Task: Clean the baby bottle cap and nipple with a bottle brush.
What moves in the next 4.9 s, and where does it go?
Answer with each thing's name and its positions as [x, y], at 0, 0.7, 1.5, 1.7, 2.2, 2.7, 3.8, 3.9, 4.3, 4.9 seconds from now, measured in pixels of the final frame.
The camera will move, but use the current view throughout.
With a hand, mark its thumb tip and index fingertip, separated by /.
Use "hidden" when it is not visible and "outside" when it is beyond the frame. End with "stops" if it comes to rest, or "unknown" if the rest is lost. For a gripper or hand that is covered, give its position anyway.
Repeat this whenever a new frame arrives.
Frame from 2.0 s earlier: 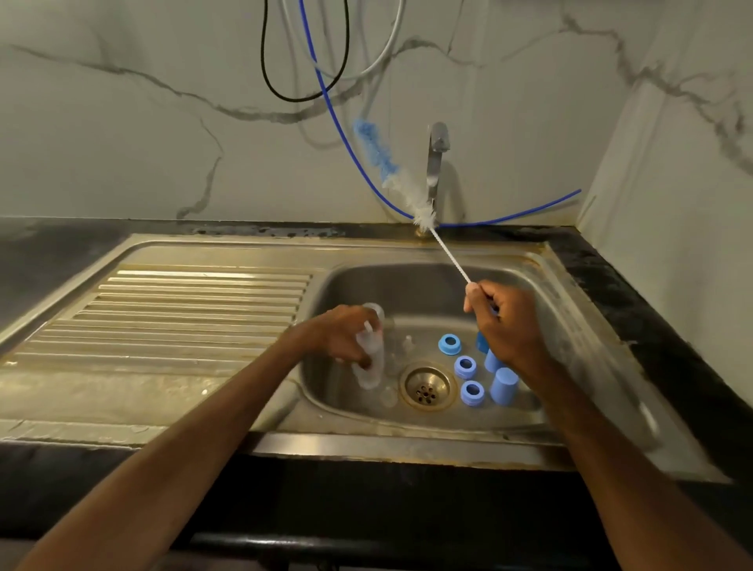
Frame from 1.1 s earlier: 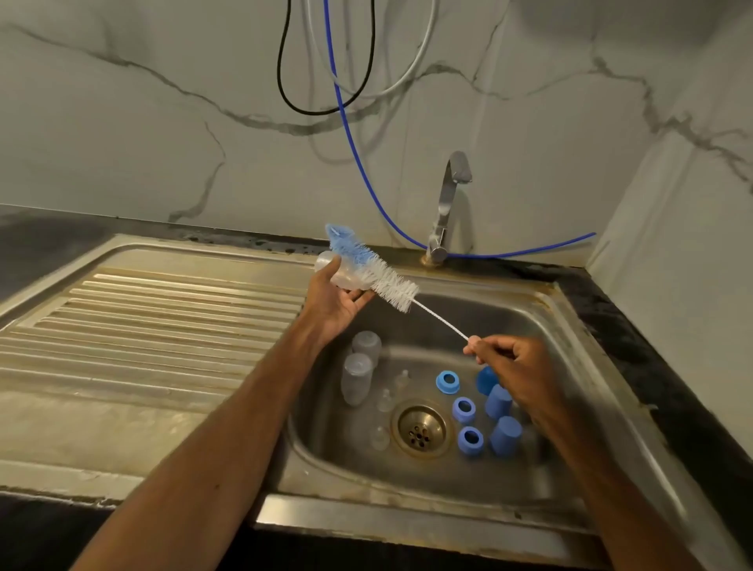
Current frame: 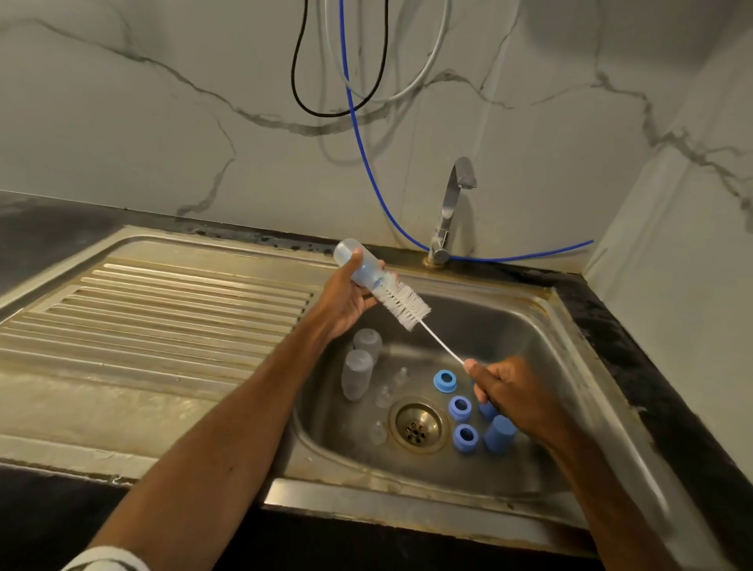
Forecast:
blue and white bottle brush: [404, 303] [404, 296] [384, 294] [382, 301] [391, 299] [386, 308] [385, 294] [383, 295] [378, 296] [385, 300]
clear baby bottle: [359, 264] [360, 259] [336, 263] [338, 263] [338, 264] [343, 261] [341, 254] [332, 257] [330, 255] [320, 260]
left hand: [364, 256]/[376, 266] [363, 252]/[381, 264] [338, 252]/[353, 261] [341, 252]/[351, 261] [343, 256]/[351, 264] [339, 250]/[351, 261] [340, 246]/[354, 254] [333, 247]/[345, 254] [328, 247]/[349, 257] [319, 251]/[333, 260]
right hand: [466, 361]/[481, 402] [458, 351]/[475, 395] [469, 358]/[471, 367] [472, 348]/[465, 379] [461, 357]/[466, 369] [460, 377]/[455, 383] [448, 356]/[439, 382] [448, 359]/[450, 377] [452, 359]/[454, 371] [462, 359]/[463, 368]

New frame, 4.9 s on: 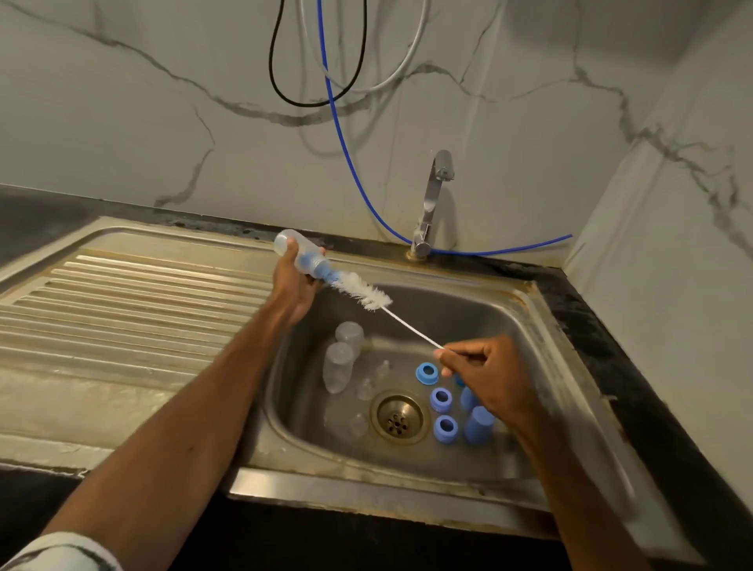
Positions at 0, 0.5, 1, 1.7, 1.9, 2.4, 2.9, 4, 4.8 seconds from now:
blue and white bottle brush: [364, 292] [361, 294] [367, 302] [390, 252] [379, 259] [372, 264] [360, 279] [388, 254] [370, 262]
clear baby bottle: [300, 252] [305, 247] [292, 243] [380, 281] [363, 275] [359, 270] [344, 270] [366, 274] [360, 275]
left hand: [299, 243]/[314, 252] [301, 239]/[311, 249] [290, 237]/[303, 248] [367, 259]/[387, 266] [356, 253]/[372, 260] [354, 256]/[364, 259] [348, 267]/[362, 263] [358, 261]/[361, 259] [354, 256]/[357, 257]
right hand: [439, 350]/[439, 360] [436, 352]/[437, 372] [461, 347]/[462, 383] [441, 339]/[423, 355] [430, 347]/[418, 369] [422, 356]/[413, 376] [413, 363]/[407, 389] [422, 347]/[413, 370] [417, 356]/[410, 379]

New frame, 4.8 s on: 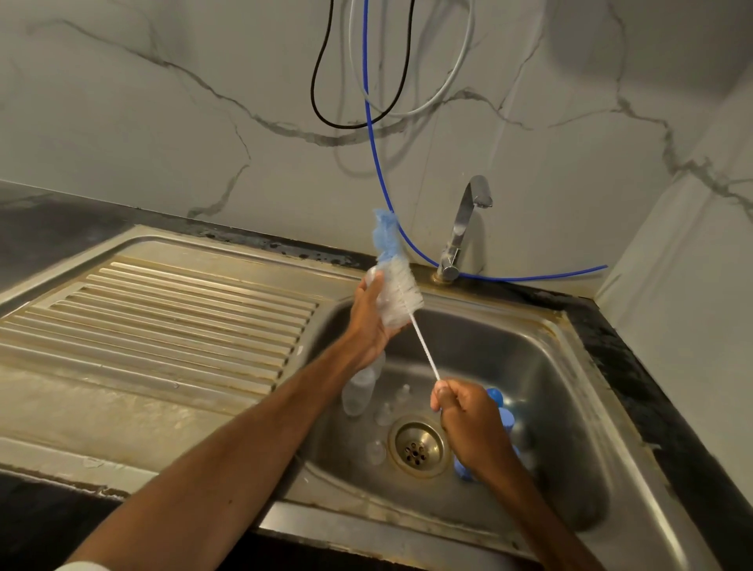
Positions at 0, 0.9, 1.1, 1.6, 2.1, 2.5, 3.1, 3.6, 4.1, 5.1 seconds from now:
blue and white bottle brush: [401, 286] [413, 279] [407, 295] [411, 284] [417, 277] [412, 283] [416, 280] [386, 286] [414, 272] [415, 278]
left hand: [383, 277]/[385, 278] [393, 275]/[400, 278] [381, 270]/[398, 276] [381, 274]/[400, 278] [381, 269]/[401, 279] [386, 276]/[399, 280] [388, 271]/[406, 280] [376, 286]/[393, 287] [398, 278]/[408, 283] [389, 272]/[392, 273]
right hand: [445, 387]/[438, 411] [445, 375]/[438, 403] [444, 391]/[440, 421] [444, 379]/[438, 406] [442, 376]/[435, 400] [437, 382]/[431, 408] [437, 374]/[431, 397] [433, 376]/[425, 403] [439, 375]/[432, 400] [445, 370]/[437, 395]

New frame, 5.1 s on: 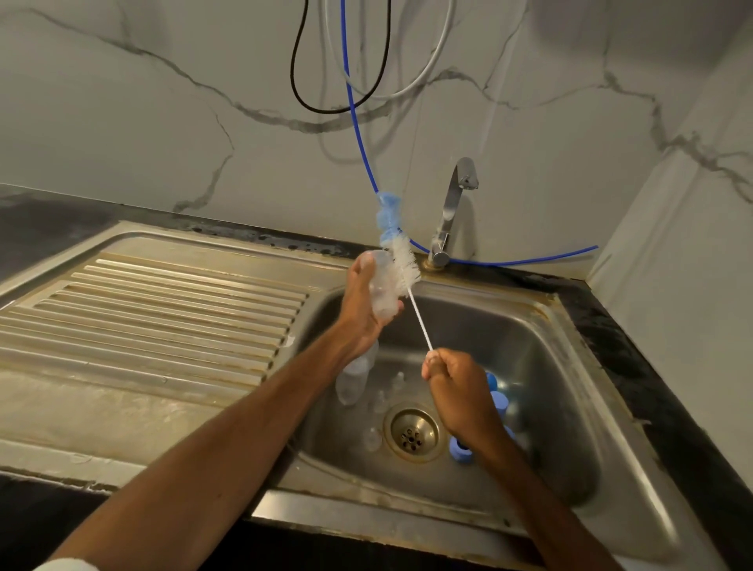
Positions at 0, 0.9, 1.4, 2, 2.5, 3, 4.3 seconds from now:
blue and white bottle brush: [402, 264] [412, 267] [417, 260] [421, 264] [421, 275] [420, 263] [401, 276]
clear baby bottle: [382, 285] [395, 294] [401, 300] [394, 291] [390, 291] [387, 283] [359, 280]
left hand: [377, 259]/[381, 260] [411, 311]/[399, 272] [412, 316]/[403, 275] [410, 306]/[404, 272] [408, 299]/[399, 270] [401, 273]/[402, 280] [381, 265]/[380, 275]
right hand: [436, 355]/[427, 380] [453, 361]/[448, 380] [453, 360]/[446, 376] [458, 366]/[451, 381] [460, 367]/[454, 387] [457, 362]/[449, 380] [427, 373]/[420, 397]

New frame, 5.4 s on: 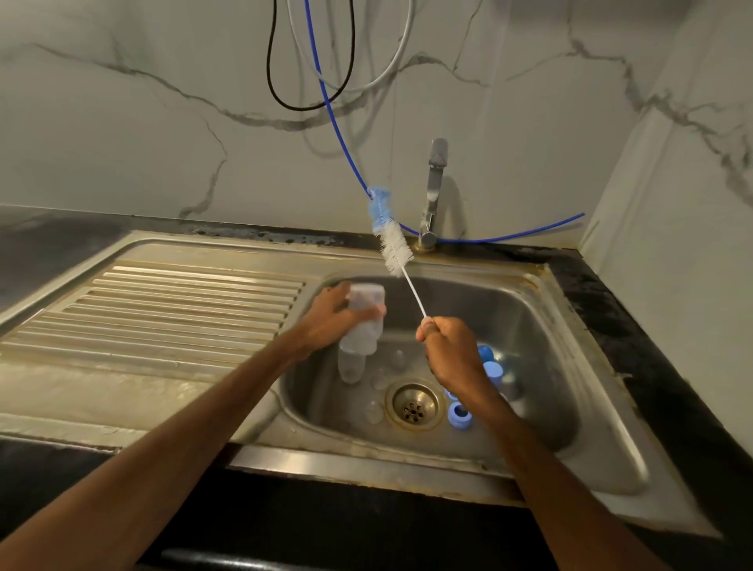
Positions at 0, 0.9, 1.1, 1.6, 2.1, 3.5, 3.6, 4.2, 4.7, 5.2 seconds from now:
blue and white bottle brush: [395, 248] [386, 251] [388, 250] [388, 248] [395, 242] [381, 284] [379, 287] [373, 286] [365, 287] [376, 281]
clear baby bottle: [365, 313] [337, 389] stops
clear bottle nipple: [374, 412] [374, 412] [374, 412] [391, 383] [409, 353] [333, 256] [332, 254] [342, 248] [333, 253] [334, 257]
left hand: [386, 306]/[371, 298] [347, 403]/[340, 361] [353, 371]/[355, 339] [392, 391]/[406, 377] [404, 370]/[412, 360] [324, 245]/[334, 245] [326, 242]/[335, 242] [332, 238]/[346, 241] [330, 245]/[343, 246] [329, 248]/[337, 246]
right hand: [427, 323]/[416, 342] [425, 324]/[419, 348] [425, 323]/[417, 347] [427, 320]/[417, 345] [434, 318]/[426, 343] [444, 345]/[455, 370] [443, 350]/[465, 375] [425, 348]/[431, 368] [445, 330]/[442, 356] [453, 339]/[458, 347]

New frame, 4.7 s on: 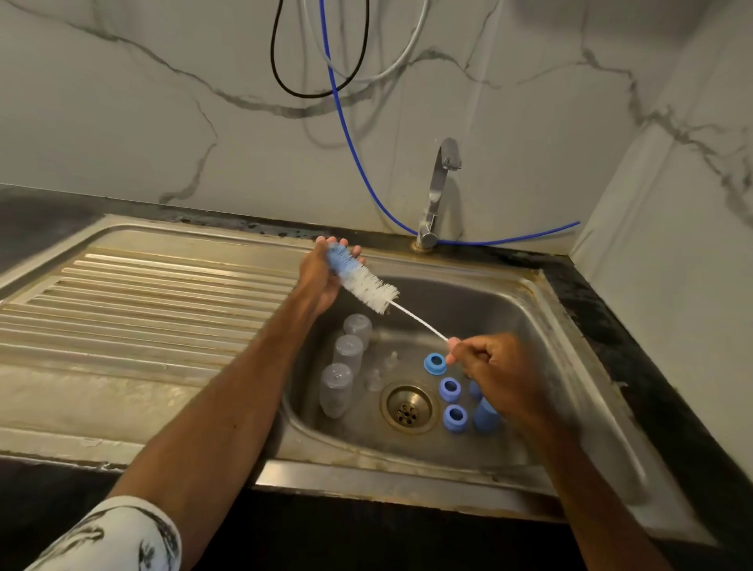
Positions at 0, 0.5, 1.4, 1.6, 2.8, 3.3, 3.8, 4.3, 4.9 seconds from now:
blue and white bottle brush: [372, 290] [382, 283] [383, 280] [388, 285] [421, 238] [396, 251] [395, 257] [401, 251] [400, 248]
clear bottle nipple: [333, 251] [332, 254] [332, 248] [331, 251] [365, 256] [397, 272] [393, 278] [392, 267] [400, 274]
left hand: [330, 241]/[342, 243] [328, 244]/[335, 243] [324, 239]/[334, 237] [328, 241]/[337, 239] [364, 243]/[377, 247] [402, 269]/[412, 262] [392, 274]/[400, 270] [387, 267]/[393, 261] [397, 274]/[404, 268]
right hand: [453, 337]/[449, 363] [459, 345]/[464, 353] [461, 341]/[446, 366] [456, 352]/[464, 360] [467, 326]/[455, 346] [449, 338]/[433, 342] [446, 341]/[430, 344] [447, 338]/[429, 339] [445, 333]/[427, 333]

